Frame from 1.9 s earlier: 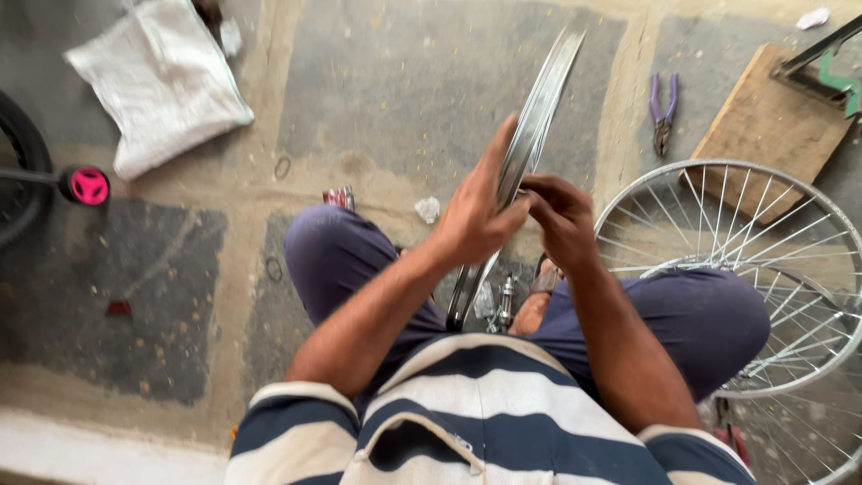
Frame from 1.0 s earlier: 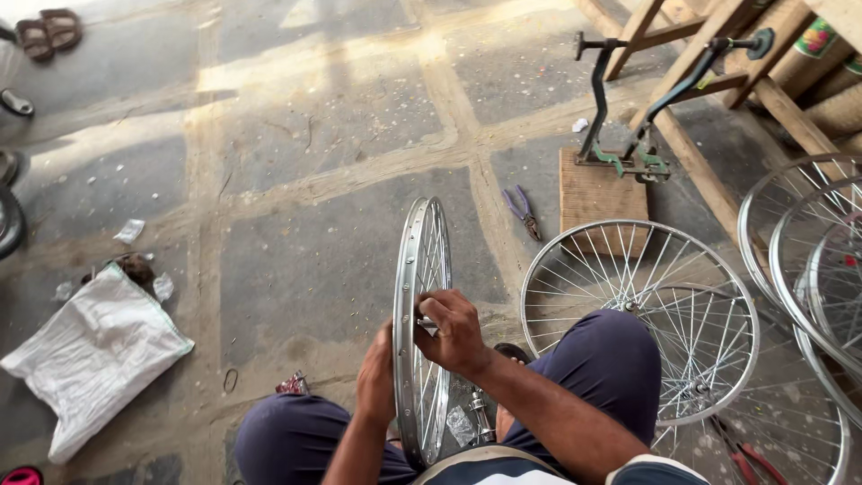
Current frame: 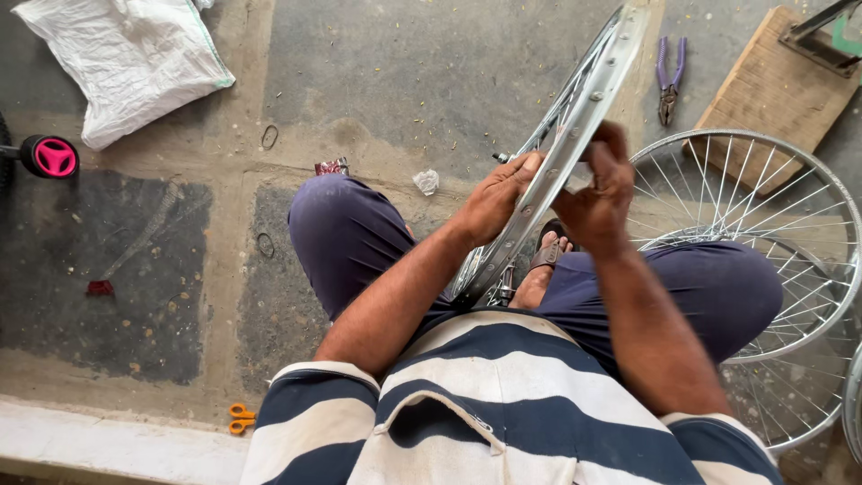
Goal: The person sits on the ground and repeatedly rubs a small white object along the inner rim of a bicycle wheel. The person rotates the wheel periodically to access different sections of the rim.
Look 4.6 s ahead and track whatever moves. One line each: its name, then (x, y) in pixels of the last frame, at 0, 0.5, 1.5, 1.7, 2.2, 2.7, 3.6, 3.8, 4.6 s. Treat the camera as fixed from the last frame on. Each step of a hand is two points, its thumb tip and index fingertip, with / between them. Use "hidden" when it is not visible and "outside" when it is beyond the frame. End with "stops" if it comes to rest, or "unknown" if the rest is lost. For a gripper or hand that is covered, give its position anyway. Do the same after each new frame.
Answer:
silver spoked bicycle wheel: (550, 162) (553, 154) (553, 144) (550, 147) (562, 142) (573, 143) (557, 153) (544, 155) (538, 176)
left hand: (533, 158)/(560, 152) (537, 161)/(561, 162) (589, 150)/(564, 56) (578, 174)/(562, 67) (542, 231)/(524, 134) (541, 238)/(519, 134) (512, 195)/(525, 159) (517, 173)/(543, 163) (530, 169)/(553, 162)
right hand: (534, 170)/(557, 148) (540, 189)/(554, 138) (562, 167)/(558, 165) (569, 176)/(562, 159) (564, 161)/(544, 142) (532, 158)/(563, 169) (527, 168)/(552, 155) (541, 180)/(555, 161) (541, 198)/(543, 156)

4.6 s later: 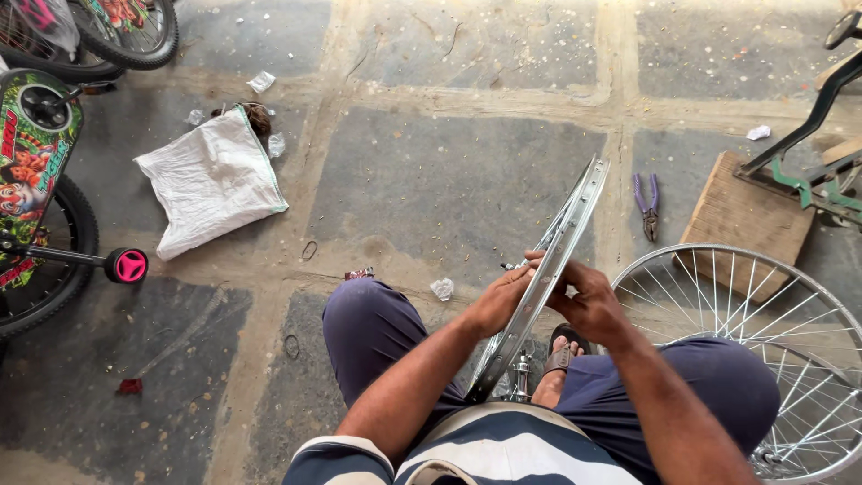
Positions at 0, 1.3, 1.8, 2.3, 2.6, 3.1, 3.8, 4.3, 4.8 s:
silver spoked bicycle wheel: (539, 276) (559, 256) (549, 261) (558, 251) (542, 258) (549, 262) (546, 234) (546, 241) (544, 244)
small silvery-white spoke key: (570, 290) (579, 288) (570, 280) (562, 273) (558, 269) (551, 261) (541, 250) (532, 254) (539, 252)
left hand: (533, 271)/(553, 267) (535, 271)/(557, 272) (575, 270)/(553, 196) (541, 310)/(541, 236) (528, 305)/(520, 230) (529, 311)/(524, 236) (513, 293)/(522, 238) (513, 300)/(522, 245) (509, 299)/(513, 243)
right hand: (541, 293)/(539, 257) (540, 286)/(540, 256) (557, 282)/(554, 263) (570, 261)/(559, 250) (533, 276)/(540, 257) (545, 260)/(532, 247) (551, 252)/(550, 233) (540, 257)/(544, 248) (546, 258)/(552, 234)

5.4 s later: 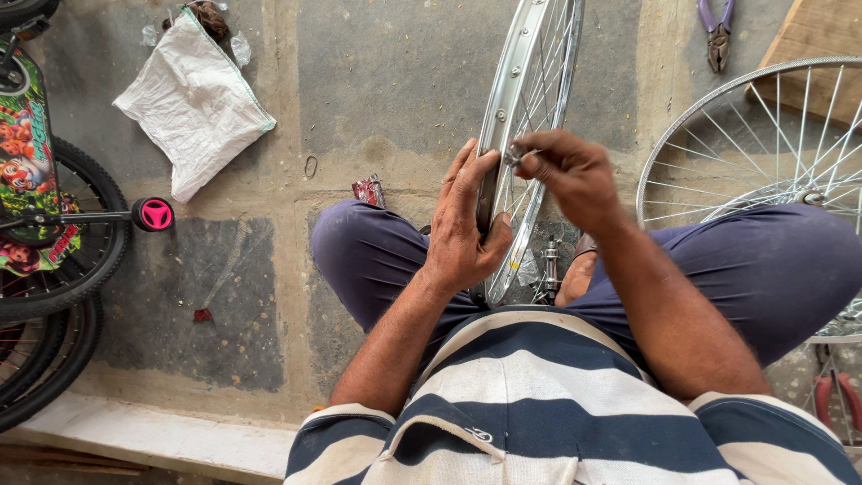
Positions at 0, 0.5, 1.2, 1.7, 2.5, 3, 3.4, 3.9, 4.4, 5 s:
silver spoked bicycle wheel: (529, 141) (510, 140) (508, 136) (515, 140) (495, 151) (514, 145) (514, 163) (524, 161) (532, 169) (544, 150)
small silvery-white spoke key: (516, 158) (523, 165) (533, 175) (538, 160) (544, 138) (537, 163) (531, 181) (549, 190) (568, 199) (568, 190)
left hand: (498, 218)/(488, 154) (499, 219)/(479, 154) (518, 225)/(449, 149) (517, 229)/(452, 153) (506, 195)/(472, 113) (506, 235)/(465, 156) (507, 243)/(467, 154) (511, 239)/(478, 151) (523, 177)/(553, 170) (521, 184)/(550, 166)
right hand: (528, 159)/(518, 144) (538, 151)/(520, 143) (503, 160)/(527, 143) (510, 186)/(497, 158) (551, 162)/(552, 145) (519, 184)/(510, 151) (521, 186)/(522, 168) (525, 177)/(520, 146) (528, 201)/(538, 181) (517, 179)/(533, 165)

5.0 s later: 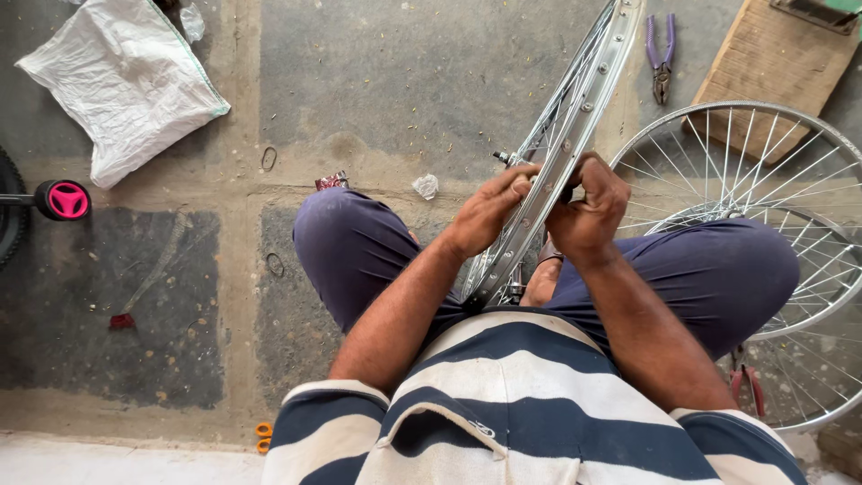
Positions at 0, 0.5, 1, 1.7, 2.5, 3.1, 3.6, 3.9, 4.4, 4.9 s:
silver spoked bicycle wheel: (550, 155) (560, 152) (554, 153) (539, 158) (536, 155) (545, 153) (538, 154) (531, 171) (538, 161) (540, 162)
small silvery-white spoke key: (575, 193) (578, 197) (571, 194) hidden hidden hidden (564, 174) (566, 169) hidden hidden
left hand: (524, 186)/(548, 172) (526, 195)/(548, 195) (522, 177)/(543, 163) (527, 229)/(527, 141) (533, 237)/(493, 141) (526, 236)/(492, 142) (519, 208)/(508, 146) (523, 161)/(552, 158) (523, 172)/(551, 167) (524, 169)/(552, 164)
right hand: (525, 180)/(544, 167) (530, 186)/(548, 167) (529, 184)/(555, 172) (559, 167)/(556, 154) (523, 178)/(515, 148) (528, 172)/(534, 156) (517, 166)/(548, 152) (532, 193)/(541, 152) (531, 191)/(542, 133) (529, 186)/(544, 149)

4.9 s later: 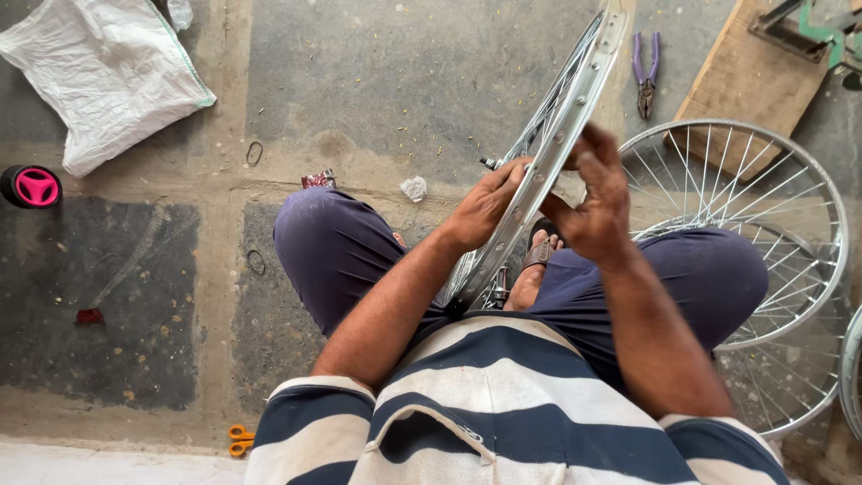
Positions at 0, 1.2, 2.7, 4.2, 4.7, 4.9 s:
silver spoked bicycle wheel: (539, 162) (547, 142) (547, 138) (553, 128) stops
left hand: (522, 168)/(549, 164) (517, 246)/(517, 164) (509, 246)/(520, 165) (509, 238)/(525, 144) stops
right hand: (527, 185)/(544, 148) (556, 169)/(542, 141) (532, 183)/(526, 163) (518, 173)/(512, 138) (529, 171)/(526, 141) (515, 147)/(540, 152)

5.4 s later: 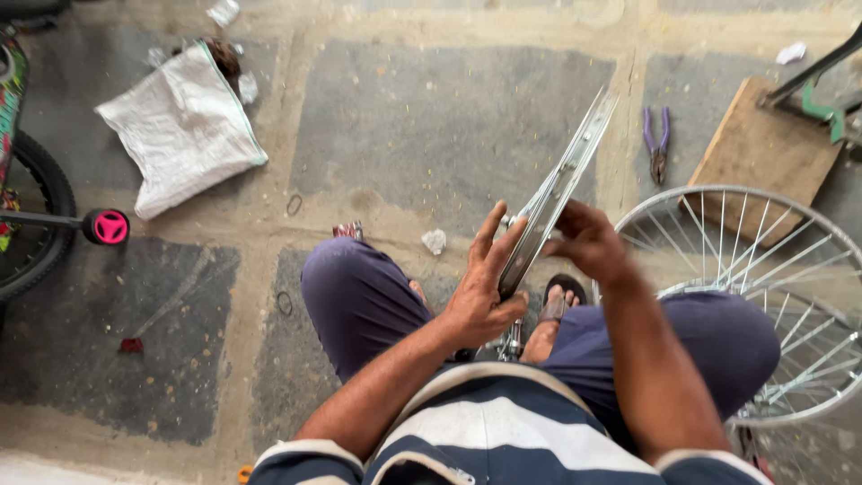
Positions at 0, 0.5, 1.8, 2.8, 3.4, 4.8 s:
silver spoked bicycle wheel: (545, 222) (549, 215) (537, 205) (537, 211) (550, 239) (570, 250)
small silvery-white spoke key: (554, 238) hidden (540, 225) hidden (596, 236) (593, 268)
left hand: (515, 302)/(522, 221) (518, 295)/(525, 216) (519, 276)/(514, 200) (514, 298)/(496, 203) (544, 225)/(570, 222) (549, 252)/(575, 243)
right hand: (536, 249)/(530, 222) (518, 224)/(525, 197) (539, 225)/(539, 202) (523, 259)/(509, 231) (568, 239)/(577, 214) (561, 252)/(579, 252)

